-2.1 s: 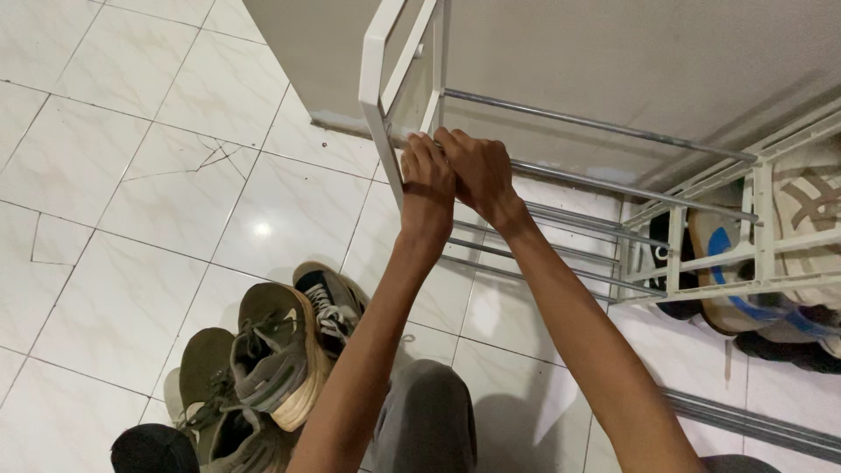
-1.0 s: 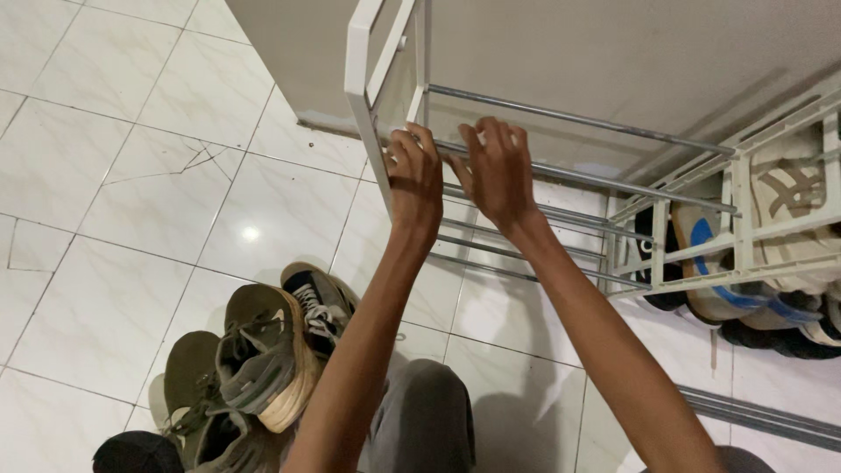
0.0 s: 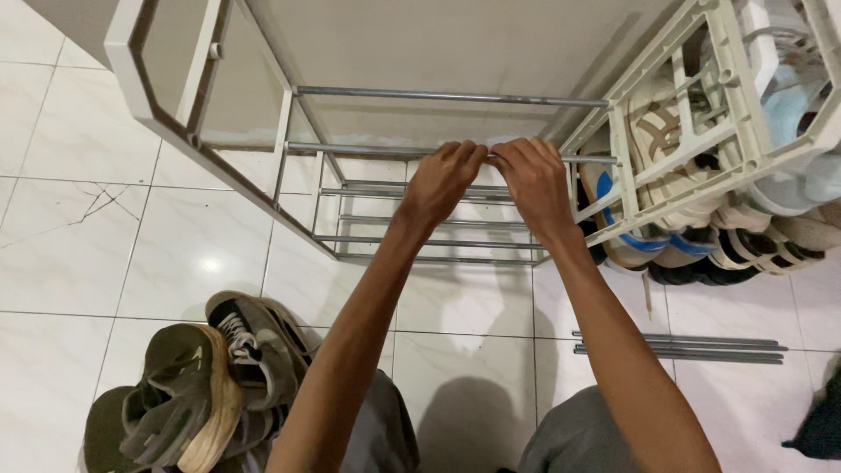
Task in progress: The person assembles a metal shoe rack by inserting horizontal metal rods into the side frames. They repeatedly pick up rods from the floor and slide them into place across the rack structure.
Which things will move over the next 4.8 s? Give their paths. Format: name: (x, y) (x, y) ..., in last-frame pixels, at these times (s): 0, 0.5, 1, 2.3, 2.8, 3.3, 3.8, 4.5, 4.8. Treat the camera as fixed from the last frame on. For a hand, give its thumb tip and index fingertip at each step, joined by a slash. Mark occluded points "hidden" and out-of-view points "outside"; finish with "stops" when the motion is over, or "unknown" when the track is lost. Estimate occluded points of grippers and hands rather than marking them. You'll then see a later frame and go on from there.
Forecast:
gray metal rod: (453, 154) (448, 157) (453, 158) (434, 154) (440, 151) (452, 158) (463, 160) (459, 169) (474, 168)
left hand: (466, 166)/(475, 154) (485, 163)/(483, 155) (493, 164)/(492, 156) (540, 168)/(532, 164) (551, 160)/(542, 154) (512, 151)/(510, 148) (309, 171)/(278, 136) (313, 199)/(293, 152) (309, 194)/(292, 153)
right hand: (489, 161)/(495, 151) (505, 169)/(515, 152) (515, 168)/(519, 147) (579, 200)/(605, 156) (562, 189)/(616, 146) (545, 166)/(552, 156) (442, 169)/(446, 159) (346, 165)/(316, 148) (334, 164)/(319, 151)

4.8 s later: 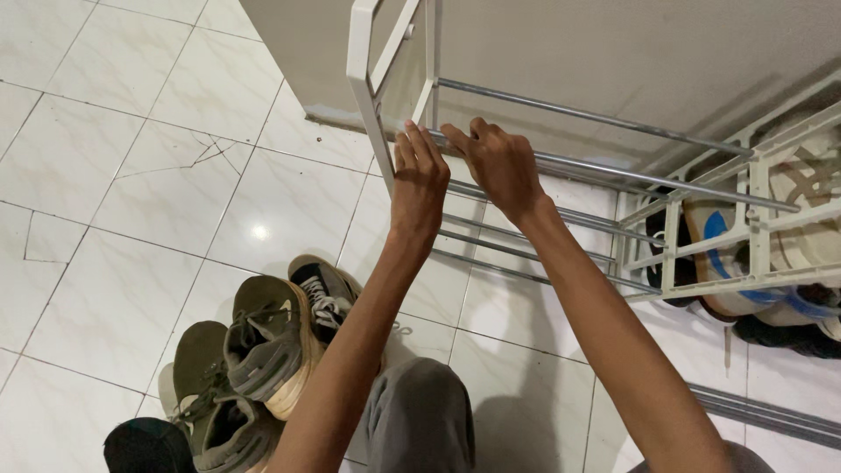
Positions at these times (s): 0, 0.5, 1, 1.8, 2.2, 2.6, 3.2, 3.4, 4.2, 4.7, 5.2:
gray metal rod: (607, 171) (612, 174) (608, 173) (610, 182) (596, 180) (600, 178) (607, 181) (650, 179) (629, 198) (607, 195) (586, 216)
left hand: (418, 170)/(416, 126) (416, 168)/(418, 123) (419, 171)/(416, 123) (420, 174)/(414, 122) (416, 171)/(414, 124) (419, 179)/(414, 124) (416, 184)/(410, 128) (409, 180)/(407, 127) (429, 180)/(441, 144) (408, 194)/(422, 163) (411, 198)/(427, 177)
right hand: (458, 143)/(449, 128) (453, 141)/(447, 130) (437, 143)/(430, 117) (440, 142)/(422, 119) (436, 145)/(426, 125) (435, 144)/(424, 111) (463, 132)/(428, 111) (468, 149)/(454, 131) (459, 178)/(466, 171) (502, 199)/(507, 182) (506, 219)/(514, 200)

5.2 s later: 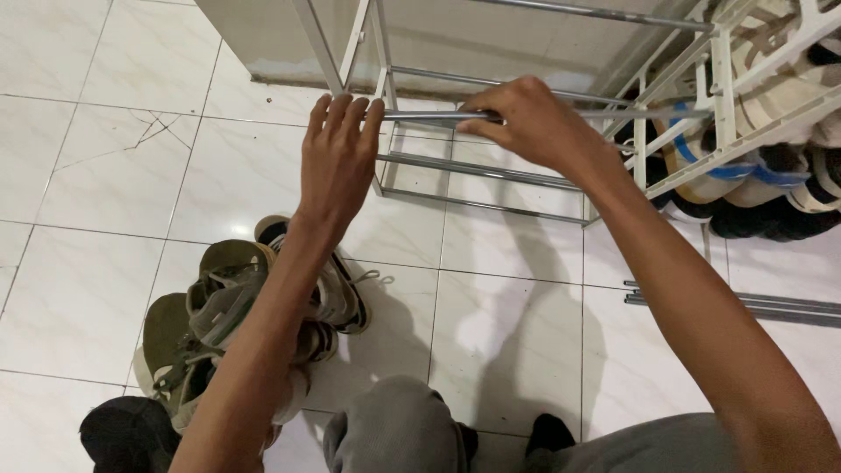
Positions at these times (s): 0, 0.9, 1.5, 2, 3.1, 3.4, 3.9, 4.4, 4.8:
gray metal rod: (539, 114) (657, 257) (788, 302) (777, 308) (762, 311) (751, 312) stops
left hand: (362, 128)/(374, 101) (478, 220)/(505, 207) (593, 284)/(608, 276) (602, 302)/(613, 295) (604, 304)/(617, 299) (591, 301)/(607, 294) (600, 302)/(612, 294) (578, 271)/(575, 267) (543, 202)/(537, 200)
right hand: (459, 131)/(467, 114) (587, 247)/(583, 230) (709, 297)/(697, 288) (707, 310)/(706, 304) (710, 312)/(709, 304) (711, 309)/(709, 307) (688, 302)/(688, 300) (672, 285)/(675, 284) (607, 232)/(611, 227)

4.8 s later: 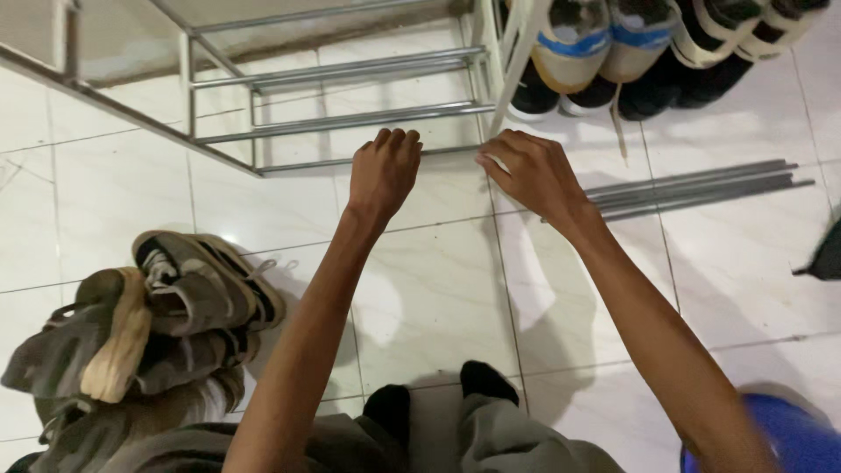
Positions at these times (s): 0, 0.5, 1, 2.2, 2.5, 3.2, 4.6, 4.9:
left hand: (417, 146)/(411, 147) (263, 71)/(262, 66) (171, 23)/outside (180, 53)/outside (185, 57)/outside (183, 61)/outside stops
right hand: (480, 160)/(485, 154) (358, 88)/(361, 80) (222, 35)/(221, 8) outside outside outside outside outside

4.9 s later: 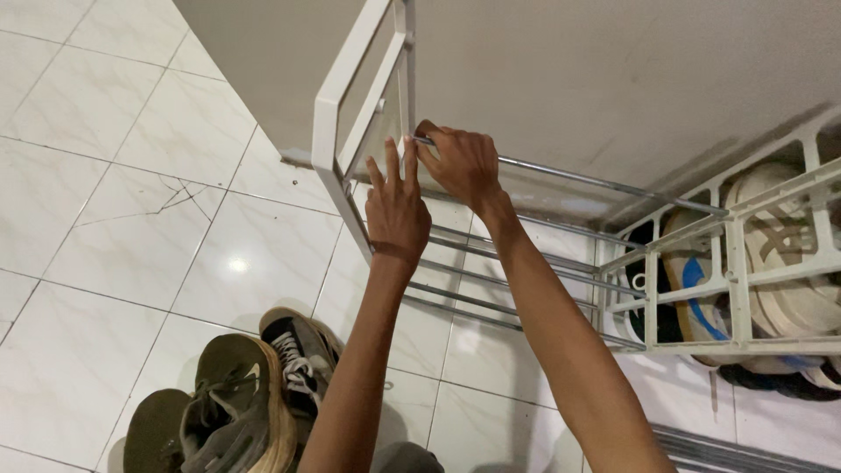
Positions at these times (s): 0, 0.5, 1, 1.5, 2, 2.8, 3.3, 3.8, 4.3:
gray metal rod: (569, 173) (572, 171) (577, 172) (575, 176) (570, 184) (566, 185) (543, 178) (535, 180) (528, 199)
left hand: (403, 199)/(404, 136) (399, 193)/(405, 136) (392, 196)/(398, 138) (392, 204)/(391, 138) (396, 191)/(396, 134) (436, 200)/(450, 151) (618, 213)/(642, 187) (630, 201)/(663, 191) (620, 186)/(630, 185)
right hand: (414, 140)/(422, 137) (415, 135)/(429, 139) (405, 139)/(419, 138) (402, 140)/(423, 152) (416, 165)/(423, 158) (627, 210)/(618, 196) (684, 248)/(701, 220) (681, 250)/(707, 216) (677, 251)/(710, 220)

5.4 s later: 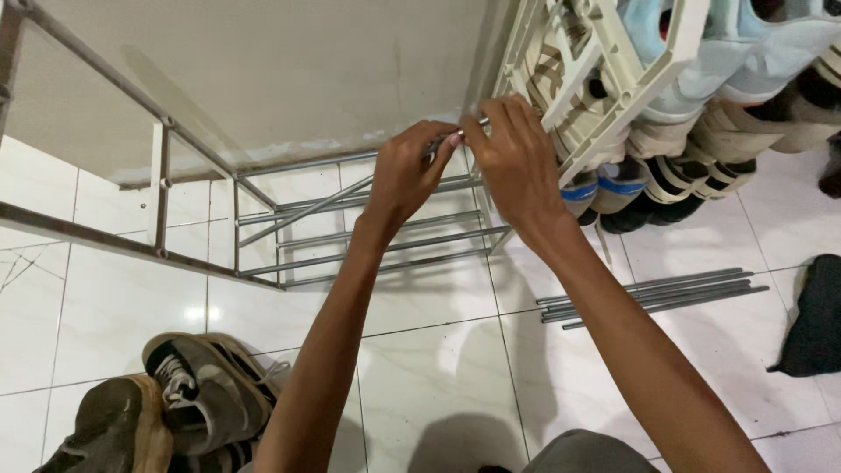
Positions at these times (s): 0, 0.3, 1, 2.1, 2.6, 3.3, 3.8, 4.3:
gray metal rod: (666, 307) (666, 307) (666, 307) (666, 307) (666, 307) (666, 307) (659, 293) (660, 290)
gray metal rod: (364, 184) (376, 172) (505, 250) (663, 288) (655, 287) (657, 286) (646, 282) (652, 281)
left hand: (459, 138)/(456, 132) (474, 167)/(461, 158) (490, 252)/(498, 243) (565, 315)/(569, 306) (564, 318)/(570, 309) (548, 305)/(549, 286) (534, 313)/(544, 290) (537, 316)/(548, 291)
right hand: (471, 141)/(469, 116) (506, 172)/(500, 149) (638, 255)/(642, 240) (662, 306)/(650, 292) (659, 298)/(654, 287) (646, 302)/(641, 279) (612, 302)/(612, 276) (605, 306)/(605, 278)

